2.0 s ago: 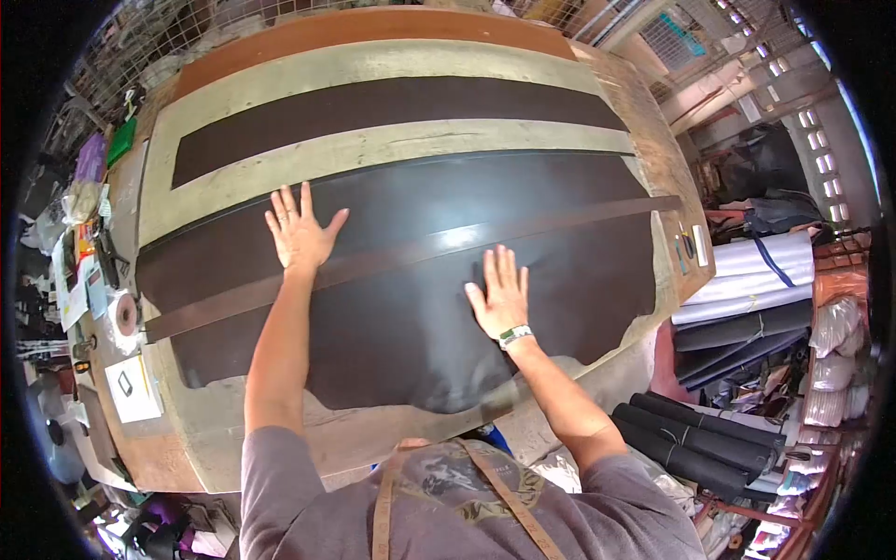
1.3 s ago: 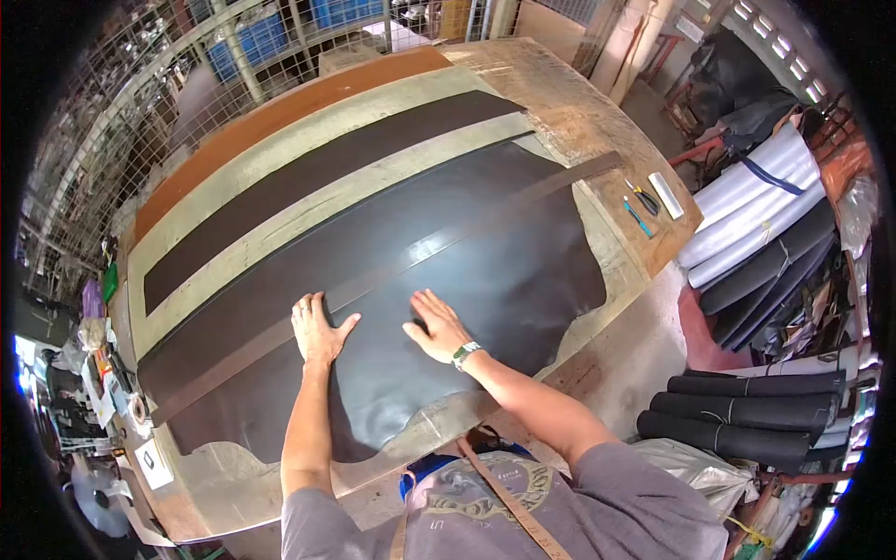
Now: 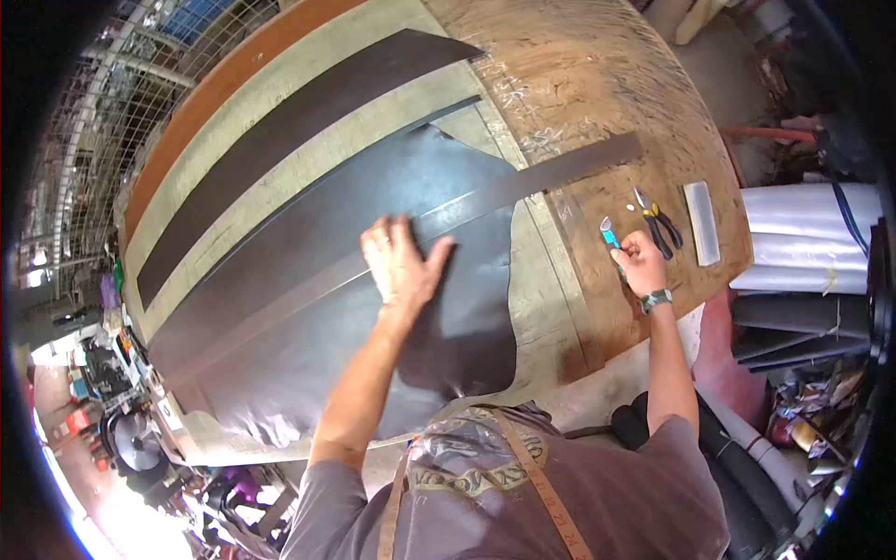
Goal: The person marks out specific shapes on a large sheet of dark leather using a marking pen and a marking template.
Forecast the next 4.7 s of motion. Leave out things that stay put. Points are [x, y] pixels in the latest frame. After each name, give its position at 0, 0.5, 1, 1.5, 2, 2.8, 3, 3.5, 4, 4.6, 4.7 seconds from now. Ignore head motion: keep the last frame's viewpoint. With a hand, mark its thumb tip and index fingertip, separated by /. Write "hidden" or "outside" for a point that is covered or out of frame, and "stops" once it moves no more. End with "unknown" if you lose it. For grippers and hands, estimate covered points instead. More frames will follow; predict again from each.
teal utility knife: [612, 241] [635, 249] [637, 273] [639, 295] [646, 279] [656, 250] [667, 273] [339, 377] [314, 354] stops
left hand: [450, 245]/[405, 212] [507, 278]/[475, 221] [461, 248]/[416, 208] [442, 260]/[398, 222] [299, 313]/[252, 311] [298, 315]/[271, 302] [281, 329]/[261, 310] [222, 323]/[203, 307] [159, 331]/[151, 340] [168, 377]/[160, 378] [174, 393]/[169, 395]
right hand: [613, 252]/[623, 248] [626, 234]/[616, 242] [621, 263]/[630, 276] [626, 285]/[622, 275] [636, 240]/[637, 250] [616, 251]/[619, 254] [626, 272]/[629, 267] [338, 375]/[339, 362] [308, 350]/[317, 336] stops

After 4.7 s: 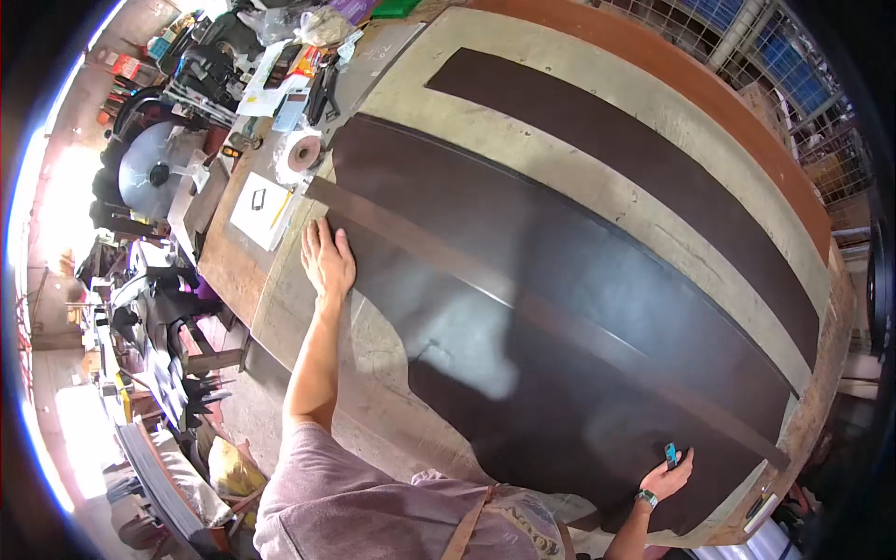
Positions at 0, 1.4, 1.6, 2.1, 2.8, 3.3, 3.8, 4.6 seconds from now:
teal utility knife: [671, 456] [670, 453] [669, 453] [709, 470] [727, 522] [747, 510] [588, 246] [342, 163]
left hand: [346, 227]/[327, 214] [519, 198]/[460, 160] [606, 251]/[550, 199] [661, 412]/[673, 370] [663, 416]/[672, 378] [603, 364]/[596, 320] [385, 238]/[339, 213] unknown
right hand: [679, 455]/[693, 450] [681, 456]/[693, 450] [680, 455]/[692, 451] [710, 476]/[720, 468] [730, 510]/[727, 503] [752, 490]/[740, 488] [549, 231]/[551, 236] [317, 181]/[334, 179]

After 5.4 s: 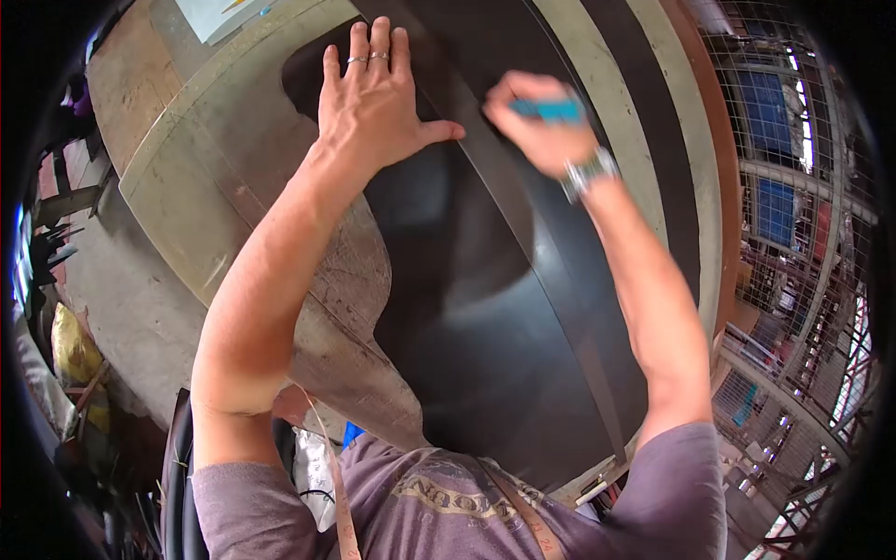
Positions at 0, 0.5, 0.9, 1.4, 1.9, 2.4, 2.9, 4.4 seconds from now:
teal utility knife: [540, 108] [589, 206] [620, 320] [631, 398] [634, 418] [636, 431] [636, 447] [626, 452]
left hand: [454, 127]/[396, 26] [560, 342]/[536, 266] [567, 335]/[550, 289] [561, 342]/[553, 303] [601, 423]/[598, 411] [606, 437]/[609, 430] [611, 447]/[612, 441] [636, 470]/[636, 450]
right hand: [487, 106]/[495, 104] [539, 208]/[543, 198] [576, 250]/[574, 236] [614, 396]/[616, 389] [616, 385]/[617, 379] [623, 436]/[624, 430] [626, 449]/[627, 444] [687, 503]/[693, 492]

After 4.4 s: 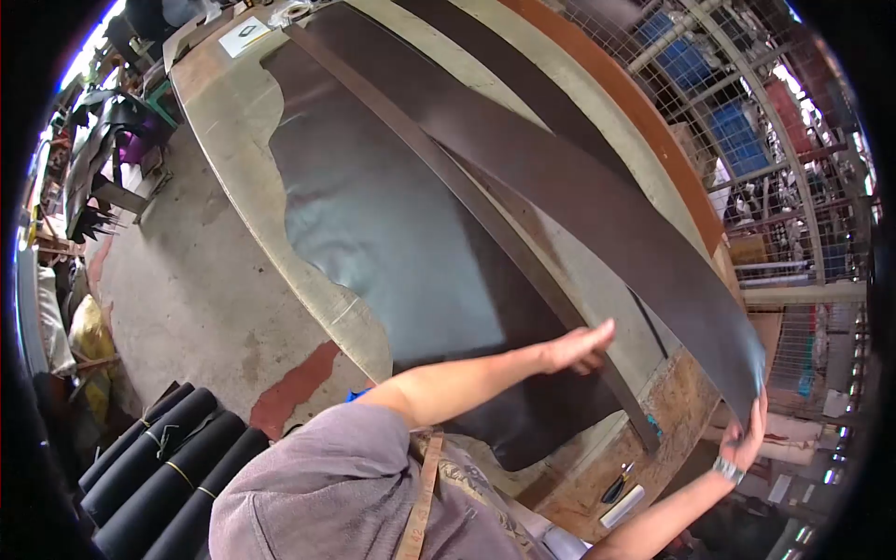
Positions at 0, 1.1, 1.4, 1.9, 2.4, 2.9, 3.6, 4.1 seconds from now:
wide dark leather strip with uneven ends: [574, 189] [529, 247] [523, 224] [589, 95] [564, 134] [577, 153] [568, 159] [572, 151]
left hand: [607, 329]/[614, 331] [439, 143]/[457, 149] [416, 55]/[421, 54] outside [407, 15]/[407, 12] [375, 12]/[384, 7] [371, 10]/[378, 4] [371, 14]/[371, 4]
right hand: [755, 401]/[756, 384] [716, 534]/[714, 512] [759, 492]/[756, 479] [764, 288]/[753, 302] [653, 275]/[665, 286] [692, 256]/[697, 265] [682, 297]/[670, 309] [696, 298]/[694, 301]

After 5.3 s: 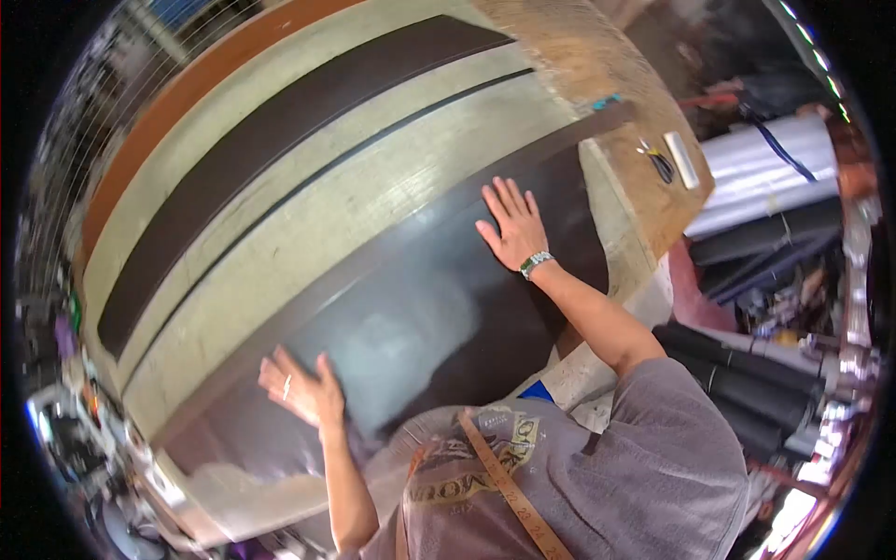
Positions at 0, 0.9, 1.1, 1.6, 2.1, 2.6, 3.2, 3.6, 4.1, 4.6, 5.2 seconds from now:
long metal straightedge: [378, 252] [361, 247] [340, 247] [330, 90] [409, 183] [439, 134] [527, 67] [524, 74] [361, 247] [329, 269] [259, 351]
large dark leather hide: [413, 322] [413, 322] [413, 322] [376, 333] [393, 315] [392, 302] [372, 257] [375, 254] [335, 270] stops
left hand: [322, 357]/[276, 347] [438, 325]/[381, 319] [434, 326]/[380, 320] [336, 343]/[297, 331] [245, 302]/[230, 307] [444, 296]/[409, 256] [428, 207]/[394, 178] [410, 176]/[375, 158] [463, 310]/[428, 284] [407, 340]/[364, 336] [255, 364]/[225, 356]
right hand: [487, 222]/[495, 188] [602, 131]/[582, 112] [613, 110]/[592, 91] unknown

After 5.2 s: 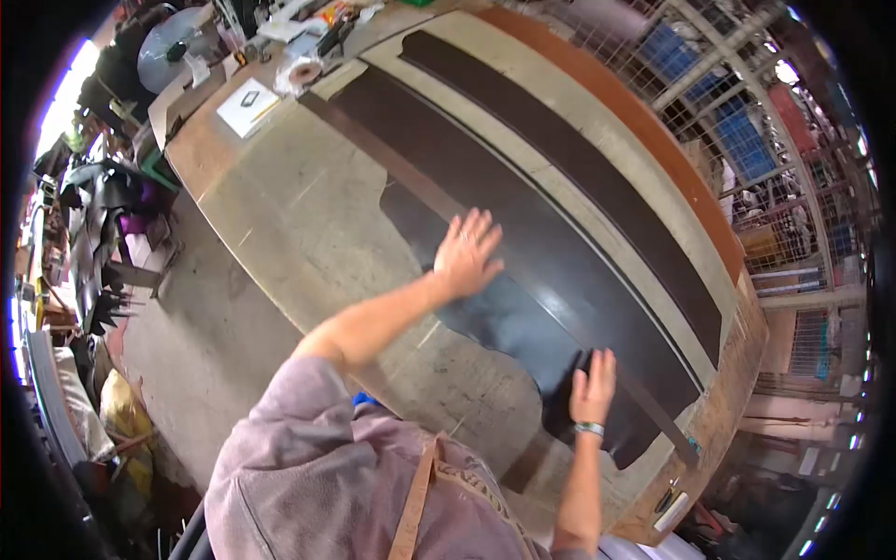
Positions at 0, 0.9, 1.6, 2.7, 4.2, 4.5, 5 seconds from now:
long metal straightedge: [518, 270] [541, 290] [583, 329] [467, 307] stops
large dark leather hide: [518, 273] [510, 309] [544, 307] [517, 330] [477, 279] [476, 290] [468, 295]
left hand: [501, 265]/[498, 229] [524, 188]/[489, 144] [553, 232]/[527, 189] [583, 241]/[553, 199] [522, 205]/[514, 166] [520, 205]/[516, 165] [511, 203]/[514, 170]
right hand: [581, 374]/[598, 354] [596, 367]/[621, 380] [655, 388]/[662, 395] [694, 389]/[692, 397] [551, 244]/[566, 223] [543, 236]/[565, 215] [541, 230]/[564, 222]

